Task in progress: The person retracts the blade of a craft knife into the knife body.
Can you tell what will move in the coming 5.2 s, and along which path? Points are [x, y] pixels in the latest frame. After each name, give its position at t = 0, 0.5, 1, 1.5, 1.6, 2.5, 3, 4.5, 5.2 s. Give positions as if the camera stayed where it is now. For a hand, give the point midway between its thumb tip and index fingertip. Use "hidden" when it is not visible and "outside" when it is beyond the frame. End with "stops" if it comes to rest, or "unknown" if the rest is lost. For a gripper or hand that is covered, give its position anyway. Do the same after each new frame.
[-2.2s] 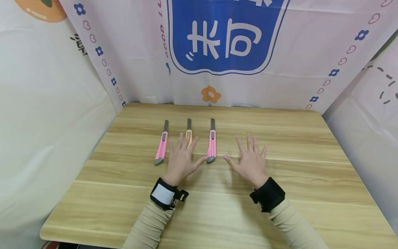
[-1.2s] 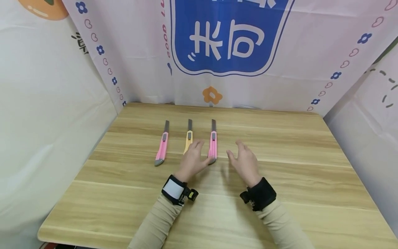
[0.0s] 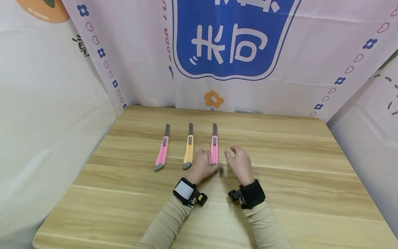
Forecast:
pink craft knife: [215, 149] [214, 148] [214, 148] [214, 148] [214, 148] [219, 142] [228, 143] [232, 143] [235, 145]
left hand: [211, 160] [210, 164] [208, 164] [208, 165] [208, 165] [211, 159] [219, 158] [225, 162] [227, 166]
right hand: [222, 149] [225, 148] [228, 149] [226, 149] [226, 149] [222, 147] [225, 144] [227, 145] [228, 139]

